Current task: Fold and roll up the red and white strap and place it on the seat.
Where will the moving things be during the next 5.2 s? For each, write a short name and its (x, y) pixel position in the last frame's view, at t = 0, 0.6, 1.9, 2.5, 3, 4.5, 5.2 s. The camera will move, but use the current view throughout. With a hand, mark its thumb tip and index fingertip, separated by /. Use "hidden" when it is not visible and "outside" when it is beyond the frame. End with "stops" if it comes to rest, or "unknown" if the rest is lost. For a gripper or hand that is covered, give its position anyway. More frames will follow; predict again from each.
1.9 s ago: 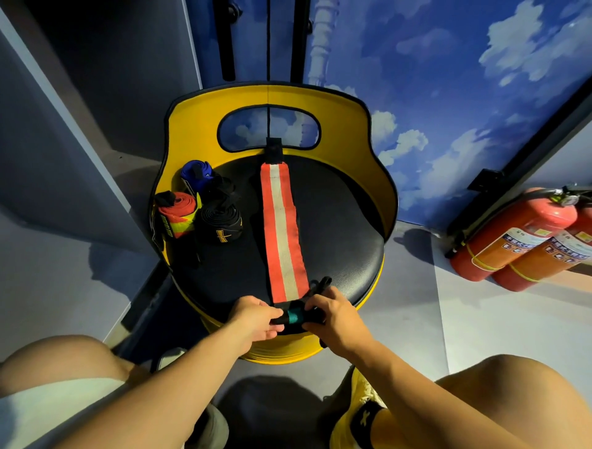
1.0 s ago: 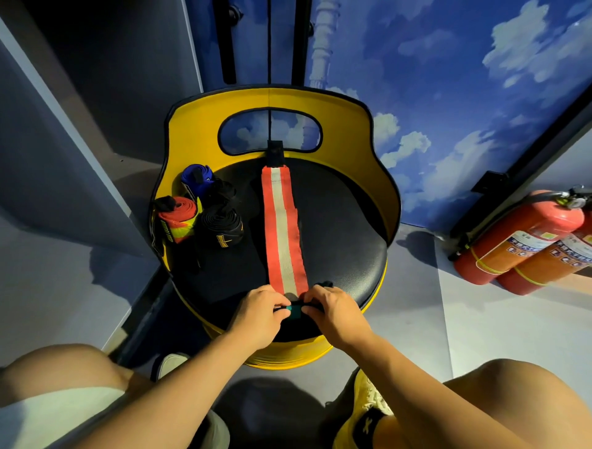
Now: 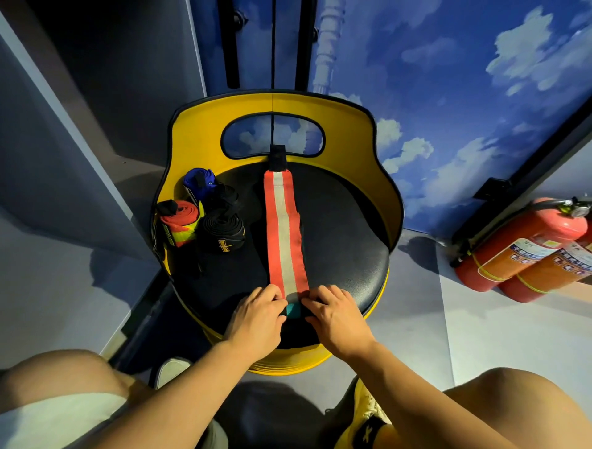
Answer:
red and white striped strap: (284, 240) (283, 233) (284, 221) (283, 226) stops
left hand: (287, 311)/(287, 299) (280, 288)/(279, 292) (275, 260)/(276, 262) (272, 279)/(271, 258) (271, 275)/(271, 256) (274, 271)/(266, 251) (270, 268)/(263, 253)
right hand: (308, 319)/(304, 302) (306, 287)/(307, 287) (301, 277)/(300, 263) (301, 279)/(302, 264) (303, 274)/(304, 258) (301, 275)/(303, 255) (299, 264)/(305, 257)

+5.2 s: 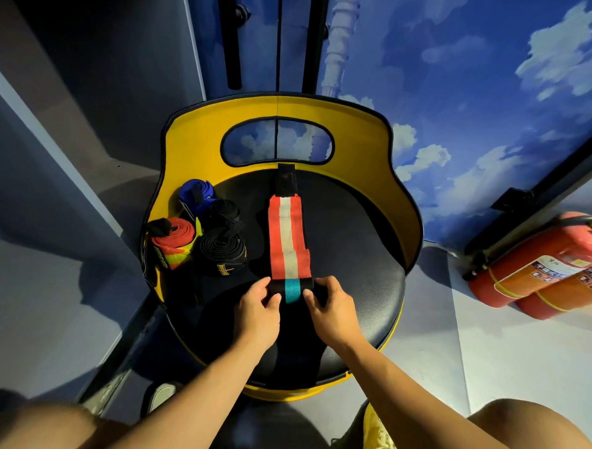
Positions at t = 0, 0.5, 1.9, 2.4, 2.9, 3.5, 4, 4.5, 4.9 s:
red and white striped strap: (289, 248) (289, 248) (292, 260) (292, 255) (293, 258) (291, 258) (295, 260) (293, 261) (299, 266)
left hand: (275, 295)/(266, 276) (276, 296)/(272, 284) (282, 286)/(274, 285) (280, 284)/(270, 270) (278, 283)/(277, 282) (276, 284)/(268, 275) (282, 283)/(284, 283) (279, 282)/(277, 286) (279, 279)/(276, 277)
right hand: (307, 291)/(314, 283) (309, 298)/(313, 285) (308, 286)/(319, 290) (307, 292)/(315, 284) (305, 278)/(319, 301) (309, 282)/(309, 285) (311, 272)/(320, 275) (308, 288)/(315, 273) (311, 276)/(320, 283)

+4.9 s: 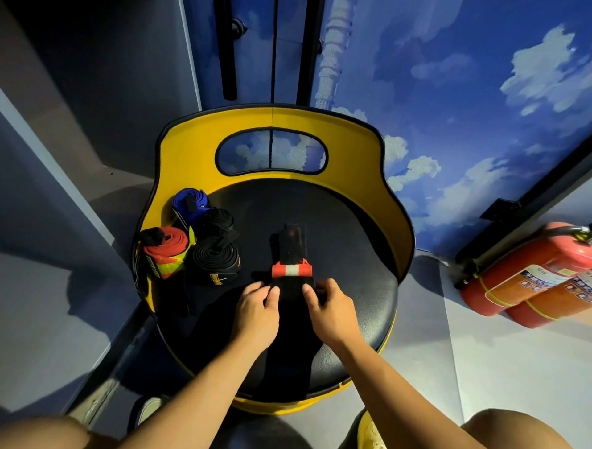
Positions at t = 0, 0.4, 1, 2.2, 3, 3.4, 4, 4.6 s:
red and white striped strap: (292, 275) (292, 273) (291, 280) (299, 230) (306, 249) (309, 242) (286, 222) (267, 206)
left hand: (272, 288)/(270, 286) (276, 279)/(272, 274) (281, 285)/(279, 286) (287, 250)/(284, 221) (287, 275)/(290, 239) (290, 274)/(290, 240) (273, 236)/(263, 216) (249, 210)/(245, 194)
right hand: (305, 285)/(314, 293) (304, 294)/(308, 283) (297, 287)/(306, 292) (314, 242)/(319, 220) (328, 218)/(322, 217) (330, 197)/(322, 197) (315, 194)/(311, 192) (294, 228)/(304, 218)

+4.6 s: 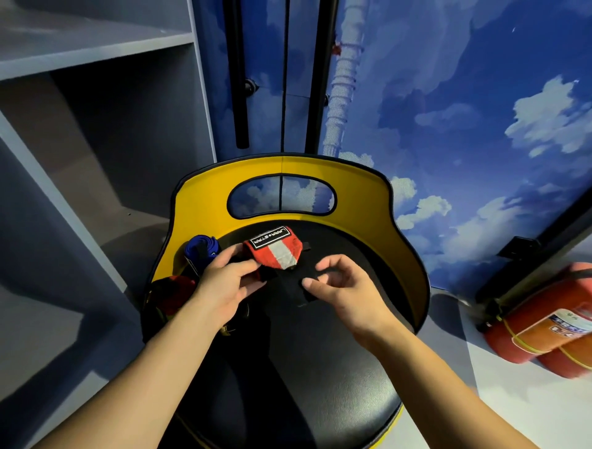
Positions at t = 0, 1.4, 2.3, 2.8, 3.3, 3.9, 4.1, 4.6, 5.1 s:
red and white striped strap: (277, 258) (312, 276) (310, 273) (324, 305) (303, 290) (287, 256) (284, 254) (298, 253) (305, 256)
left hand: (259, 261)/(255, 244) (294, 290)/(295, 260) (293, 276)/(296, 257) (312, 320)/(309, 290) (287, 293)/(282, 280) (267, 254)/(264, 248) (264, 252)/(265, 248) (279, 255)/(280, 255) (281, 257)/(300, 269)
right hand: (303, 283)/(313, 272) (317, 262)/(306, 268) (330, 261)/(313, 257) (338, 248)/(333, 244) (325, 250)/(326, 258) (317, 278)/(310, 265) (317, 263)/(303, 261) (315, 272)/(335, 269) (318, 271)/(314, 261)

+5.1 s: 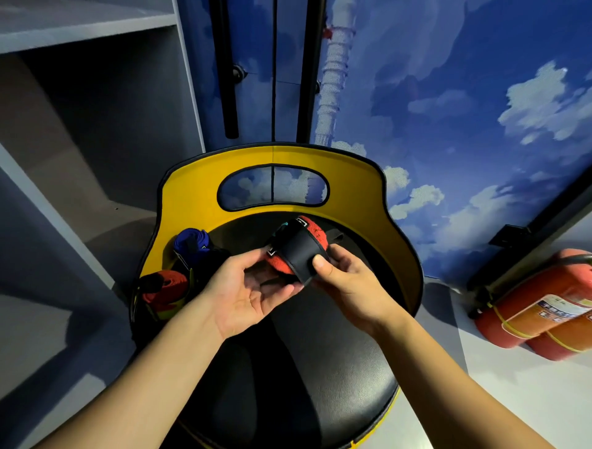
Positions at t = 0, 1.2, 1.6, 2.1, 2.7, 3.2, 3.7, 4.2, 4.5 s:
red and white striped strap: (297, 248) (296, 262) (304, 261) (301, 315) (301, 318) (298, 302) (262, 272) stops
left hand: (272, 249)/(292, 261) (303, 276)/(294, 260) (303, 284)/(290, 249) (297, 344)/(288, 307) (296, 342)/(289, 309) (291, 324)/(281, 293) (256, 283)/(239, 253) (256, 287)/(238, 262) (252, 282)/(237, 261)
right hand: (311, 263)/(307, 253) (308, 266)/(313, 262) (309, 280)/(319, 243) (303, 345)/(316, 306) (303, 342)/(313, 309) (301, 328)/(311, 295) (262, 293)/(276, 260) (261, 294)/(272, 267) (258, 294)/(270, 266)

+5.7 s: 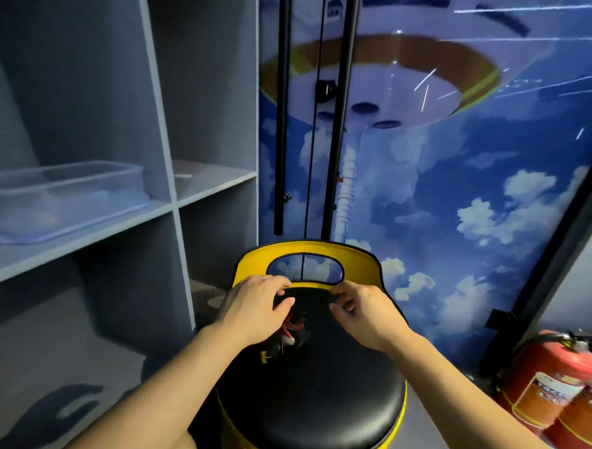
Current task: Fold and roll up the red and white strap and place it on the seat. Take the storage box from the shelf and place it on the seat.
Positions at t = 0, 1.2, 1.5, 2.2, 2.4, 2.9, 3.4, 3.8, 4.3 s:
clear plastic storage box: (67, 199) (62, 185) (59, 190) (102, 154) (175, 165) (324, 254) (341, 324) (344, 337) (344, 359)
left hand: (295, 295)/(294, 280) outside outside outside/(10, 132) (81, 148)/(91, 140) (270, 246)/(266, 232) (300, 315)/(299, 307) (304, 328)/(304, 318) (306, 347)/(306, 341)
right hand: (331, 302)/(331, 290) (121, 162)/(125, 158) (125, 161)/(133, 172) (183, 137)/(190, 144) (250, 146)/(256, 159) (380, 243)/(380, 249) (386, 320)/(390, 321) (387, 338)/(391, 341) (383, 353)/(391, 360)

